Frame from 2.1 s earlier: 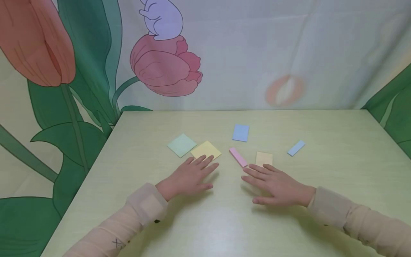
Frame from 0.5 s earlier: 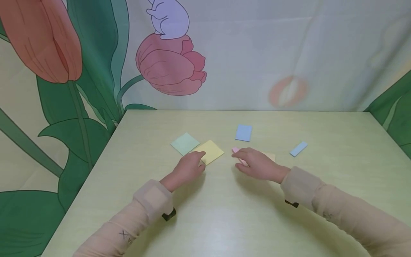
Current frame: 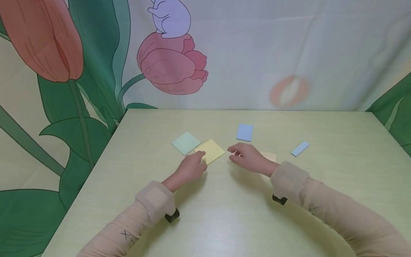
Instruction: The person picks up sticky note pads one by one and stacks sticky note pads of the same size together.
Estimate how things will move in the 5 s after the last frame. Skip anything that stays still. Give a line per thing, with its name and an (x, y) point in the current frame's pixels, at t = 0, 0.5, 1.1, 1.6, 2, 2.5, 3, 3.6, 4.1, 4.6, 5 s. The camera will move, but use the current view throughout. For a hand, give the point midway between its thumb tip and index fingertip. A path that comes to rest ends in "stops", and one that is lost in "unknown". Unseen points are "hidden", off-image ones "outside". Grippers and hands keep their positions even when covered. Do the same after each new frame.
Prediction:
large yellow square sticky note pad: (209, 151) (209, 151) (210, 151) (210, 151) (212, 153) (215, 157) (217, 159) (218, 159) (218, 161) (220, 166) (221, 169)
left hand: (200, 154) (198, 152) (197, 152) (199, 152) (200, 153) (202, 155) (201, 155) (201, 156) (202, 157) (203, 162) (204, 164)
right hand: (222, 151) (219, 146) (215, 144) (216, 146) (217, 149) (220, 155) (225, 158) (225, 155) (224, 156) (226, 161) (227, 164)

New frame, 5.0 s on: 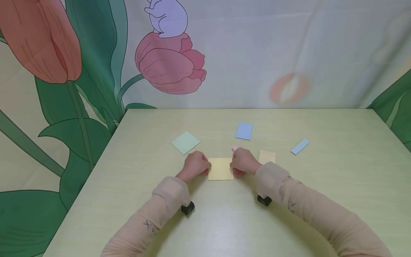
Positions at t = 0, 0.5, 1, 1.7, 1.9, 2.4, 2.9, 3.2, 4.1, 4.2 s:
left hand: (203, 164) (203, 167) (204, 169) (207, 162) (206, 162) (206, 164) (204, 161) (195, 150) (181, 141) (181, 142)

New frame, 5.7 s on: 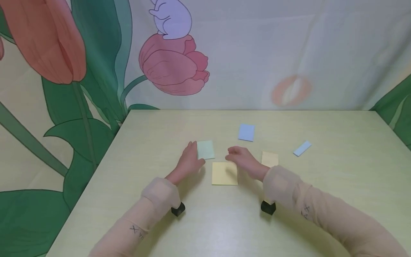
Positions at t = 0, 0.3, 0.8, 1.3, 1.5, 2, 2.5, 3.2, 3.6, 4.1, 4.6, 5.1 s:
large green square sticky note pad: (204, 150) (203, 150) (203, 150) (207, 150) (208, 150) (210, 149) (210, 149) (211, 146) stops
left hand: (195, 148) (193, 150) (191, 151) (194, 149) (196, 148) (195, 146) (197, 150) (200, 146) stops
right hand: (220, 150) (213, 144) (210, 144) (211, 146) (212, 146) (214, 143) (212, 142) (214, 143) stops

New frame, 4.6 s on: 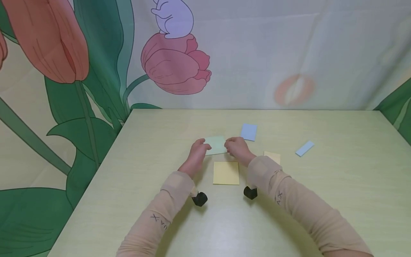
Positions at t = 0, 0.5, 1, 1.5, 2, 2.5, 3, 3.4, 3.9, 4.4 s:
left hand: (203, 142) (203, 144) (201, 145) (199, 141) (197, 144) (197, 151) (199, 159) (199, 150) (203, 146) (204, 147)
right hand: (219, 141) (219, 142) (219, 142) (217, 147) (217, 147) (217, 146) (217, 147) (219, 146) (224, 152) (229, 159)

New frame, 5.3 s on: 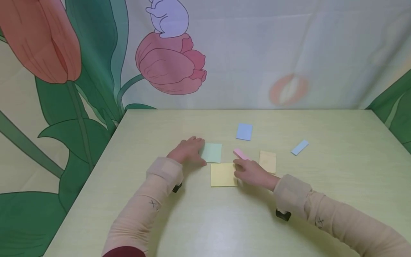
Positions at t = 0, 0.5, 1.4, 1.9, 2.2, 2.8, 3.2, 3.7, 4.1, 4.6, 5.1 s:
large green square sticky note pad: (211, 153) (210, 153) (211, 153) (210, 153) (209, 152) (213, 153) (216, 159) (221, 168) (224, 171) stops
left hand: (201, 149) (199, 150) (201, 152) (200, 153) (199, 152) (202, 153) (205, 158) (209, 166) (211, 169) stops

